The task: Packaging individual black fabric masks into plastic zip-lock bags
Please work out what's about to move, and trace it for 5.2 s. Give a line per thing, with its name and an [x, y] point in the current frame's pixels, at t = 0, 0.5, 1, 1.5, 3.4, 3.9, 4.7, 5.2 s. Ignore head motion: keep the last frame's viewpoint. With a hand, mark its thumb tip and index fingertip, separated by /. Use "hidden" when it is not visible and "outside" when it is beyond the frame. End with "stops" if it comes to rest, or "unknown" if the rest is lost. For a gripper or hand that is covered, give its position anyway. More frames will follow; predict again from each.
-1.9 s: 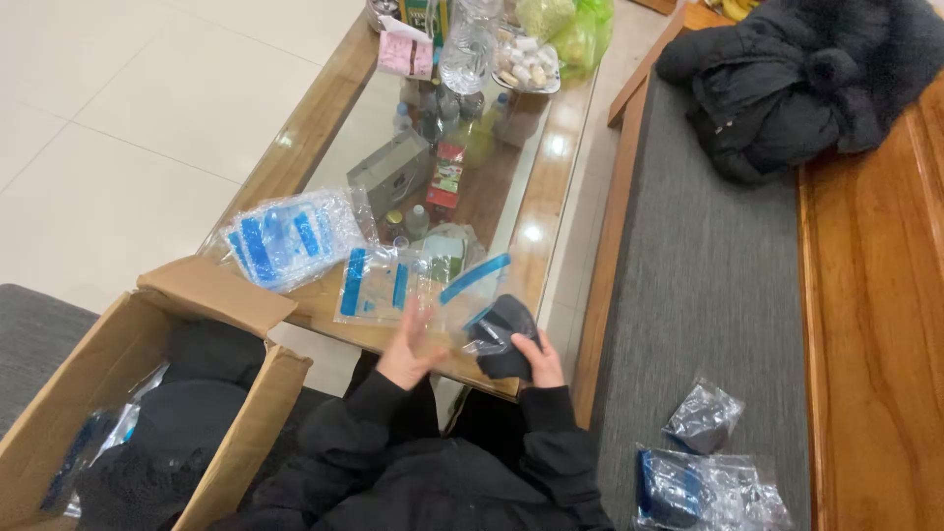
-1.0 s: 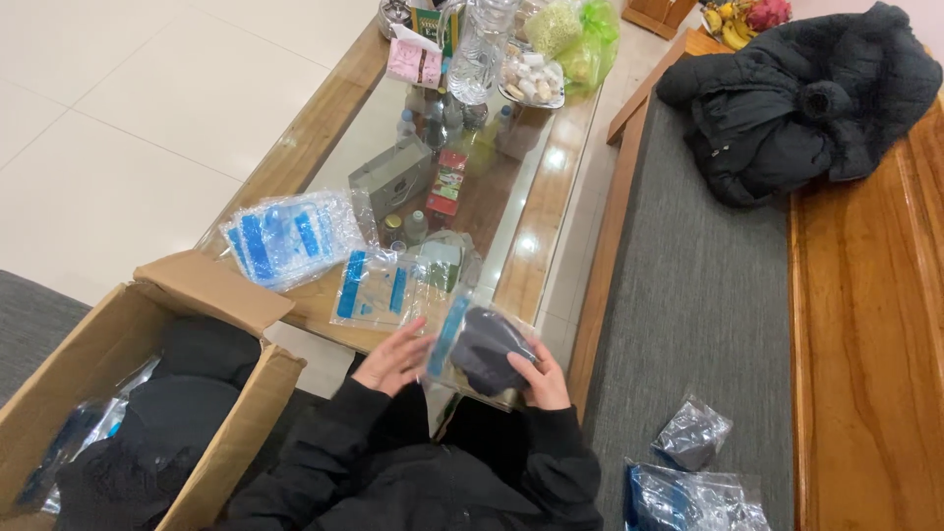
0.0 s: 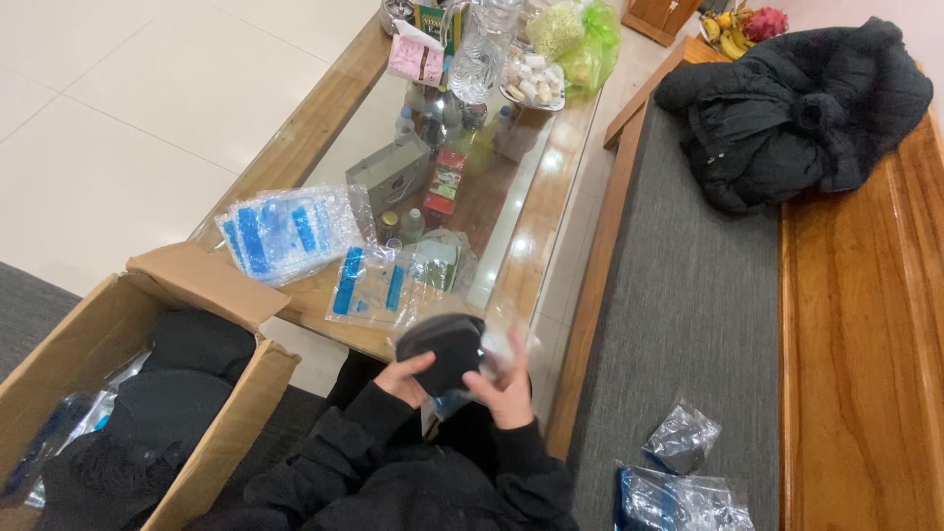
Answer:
black masks in clear zip bag: [447, 351] [474, 367] [485, 362] [485, 364] hidden hidden hidden hidden
empty clear zip bag with blue print: [381, 288] [381, 288] [381, 288] [381, 288] [371, 284] [357, 271] stops
stack of black fabric masks: [142, 440] [142, 440] [142, 440] [142, 440] [142, 440] [142, 440] [170, 412] [166, 411]
left hand: [443, 350]/[444, 331] [462, 378]/[465, 331] [470, 368]/[476, 333] [464, 361]/[470, 341] [422, 334]/[413, 299] [310, 319]/[275, 277] [191, 380]/[157, 353] [180, 389]/[124, 373]
right hand: [451, 381]/[513, 326] [475, 378]/[498, 338] stops

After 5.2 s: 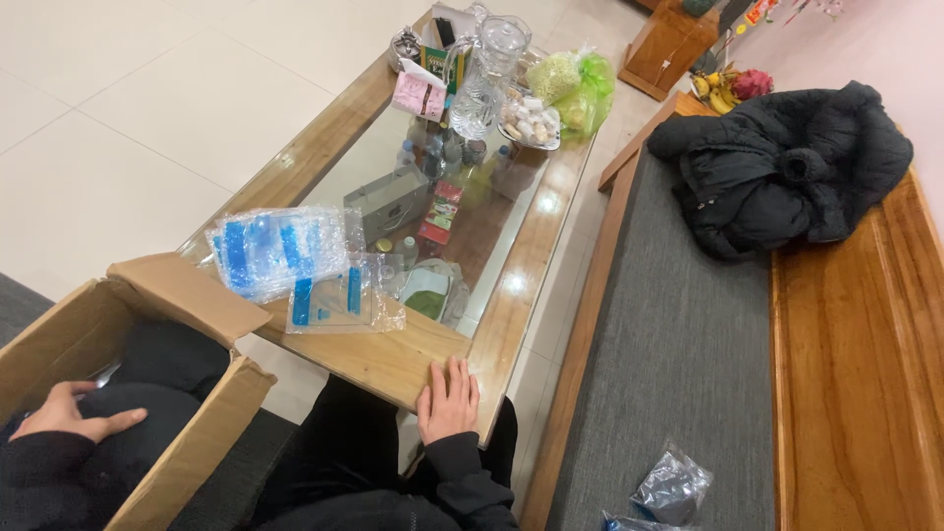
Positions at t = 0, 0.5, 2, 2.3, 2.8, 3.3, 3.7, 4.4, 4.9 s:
stack of black fabric masks: [130, 432] [116, 445] [447, 378] [444, 384] [446, 383] [439, 363] [406, 386] [393, 402] [389, 391]
left hand: [147, 409]/[91, 389] [143, 417]/[95, 413] [424, 389]/[449, 357] [433, 391]/[451, 354] [429, 394]/[455, 355] [415, 434]/[401, 393] [407, 427]/[416, 394] [407, 418]/[417, 404] [410, 408]/[404, 400]
right hand: [428, 388]/[433, 363] [428, 388]/[435, 363] [454, 393]/[462, 372] [447, 394]/[461, 368] [447, 396]/[458, 373] [450, 383]/[462, 368] [432, 397]/[442, 379] [419, 417]/[452, 383] [413, 417]/[428, 393]

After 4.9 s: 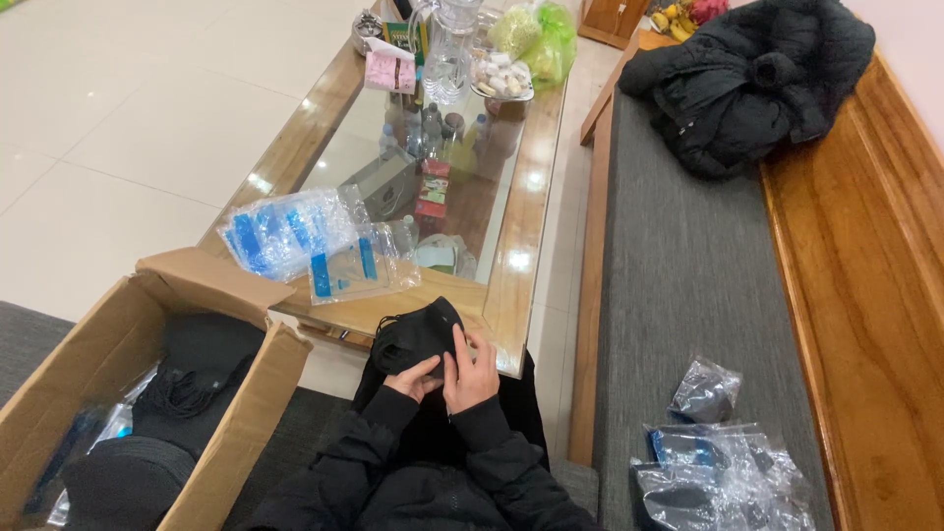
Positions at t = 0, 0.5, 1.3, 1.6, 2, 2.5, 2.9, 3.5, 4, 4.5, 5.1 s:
single black fabric mask: hidden hidden hidden hidden [440, 341] [490, 325] stops
single black fabric mask: hidden hidden hidden hidden hidden hidden hidden hidden [432, 341] [433, 339] [474, 326]
left hand: [440, 360]/[433, 358] [440, 355]/[434, 359] [439, 359]/[434, 355] [441, 354]/[442, 352] [437, 350]/[437, 354] [427, 353]/[418, 364] [434, 343]/[426, 360] [441, 360]/[438, 352] [445, 352]/[432, 349] [449, 356]/[430, 341] [417, 349]/[419, 349]
right hand: [446, 353]/[455, 328] [454, 349]/[449, 331] [450, 349]/[458, 334] [441, 356]/[452, 347] [461, 348]/[463, 343] [506, 343]/[525, 334] [493, 345]/[503, 335] [450, 356]/[470, 321] [447, 359]/[453, 340] [450, 354]/[454, 348] [488, 340]/[494, 340]

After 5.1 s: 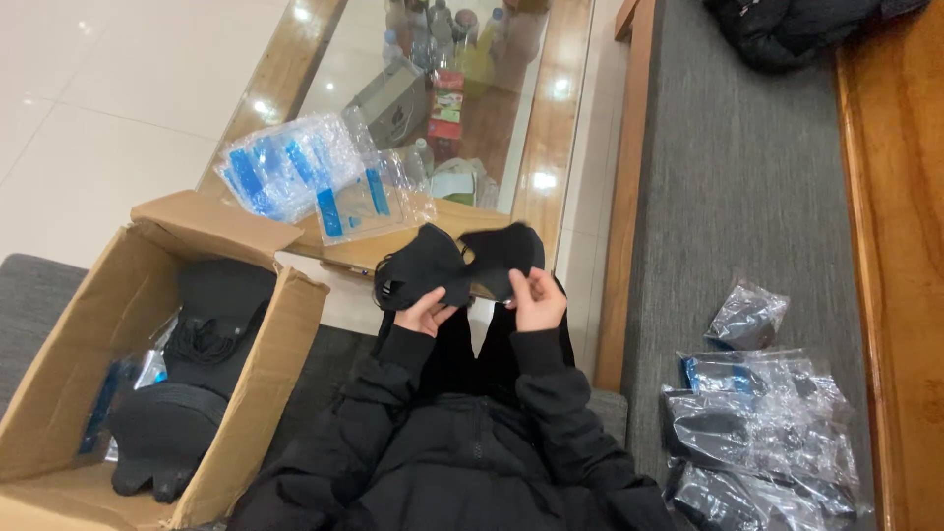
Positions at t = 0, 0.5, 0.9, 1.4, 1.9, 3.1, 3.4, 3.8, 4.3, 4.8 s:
stack of black fabric masks: [422, 270] [427, 271] [436, 276] [439, 276] [439, 279] [437, 283] [422, 272] [423, 270] [425, 273] [433, 274]
single black fabric mask: hidden hidden hidden hidden hidden [446, 290] [501, 254] stops
left hand: [439, 286]/[441, 286] [437, 291]/[437, 296] [446, 291]/[451, 295] [452, 290]/[451, 286] [453, 295]/[450, 294] [462, 297]/[452, 281] [433, 286]/[445, 291] [432, 275]/[445, 286] [434, 282]/[442, 283] [442, 279]/[451, 284]
right hand: [513, 275]/[519, 274] [524, 269]/[545, 260] [520, 274]/[533, 261] [513, 276]/[521, 261] [463, 291]/[483, 253] [471, 289]/[471, 284] [516, 274]/[517, 273] [519, 269]/[529, 267] [526, 273]/[545, 267] [516, 278]/[527, 266]

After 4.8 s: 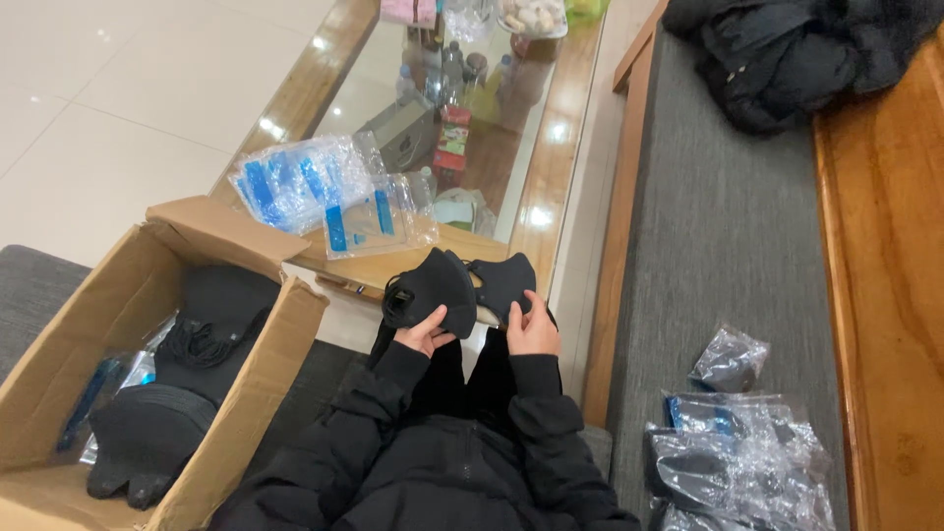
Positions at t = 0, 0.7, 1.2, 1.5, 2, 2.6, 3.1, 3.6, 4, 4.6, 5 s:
stack of black fabric masks: [434, 295] [447, 301] [442, 316] [442, 317] [437, 302] [422, 293] [427, 298] [431, 301] [440, 305] [441, 316] [441, 319]
single black fabric mask: hidden hidden hidden hidden [445, 317] [510, 283] stops
left hand: [442, 301]/[449, 306] [463, 321]/[451, 308] [473, 336]/[451, 311] [471, 337]/[451, 314] [457, 315]/[449, 307] [428, 305]/[432, 319] [429, 308]/[438, 314] [439, 307]/[443, 309] [450, 318]/[452, 320] [467, 333]/[455, 316] [467, 336]/[452, 316]
right hand: [513, 305]/[524, 294] [469, 320]/[492, 285] [471, 299]/[473, 272] [470, 300]/[472, 293] [463, 323]/[462, 316] [516, 304]/[527, 299] [514, 305]/[537, 290] [485, 308]/[500, 287] [462, 320]/[486, 285] [469, 304]/[476, 273] [471, 300]/[472, 292]

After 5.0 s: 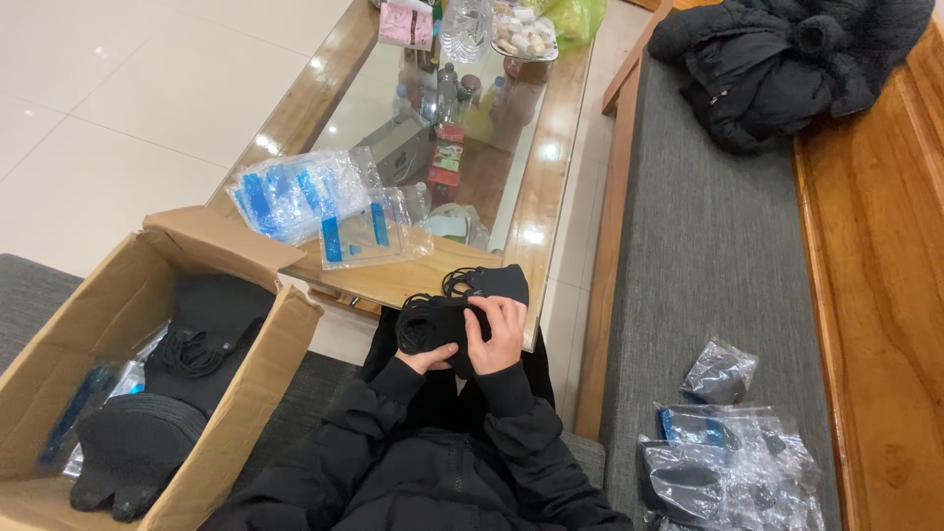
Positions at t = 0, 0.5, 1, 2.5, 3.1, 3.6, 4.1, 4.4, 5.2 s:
stack of black fabric masks: [437, 327] [435, 324] [433, 324] [416, 308] [418, 302] [424, 308] [438, 318] [436, 318] [430, 315]
single black fabric mask: hidden hidden hidden [484, 290] [497, 293] stops
left hand: [462, 345]/[447, 326] [463, 343]/[450, 327] [461, 338]/[449, 324] [432, 316]/[438, 329] [428, 310]/[425, 327] [432, 317]/[435, 329] [446, 333]/[440, 320] [452, 334]/[441, 329] [452, 325]/[438, 318]
right hand: [467, 308]/[468, 300] [468, 312]/[476, 290] [464, 319]/[475, 295] [494, 312]/[496, 311] [507, 310]/[523, 302] [509, 308]/[529, 296] [464, 322]/[481, 289] [466, 325]/[478, 290] [457, 328]/[461, 323]

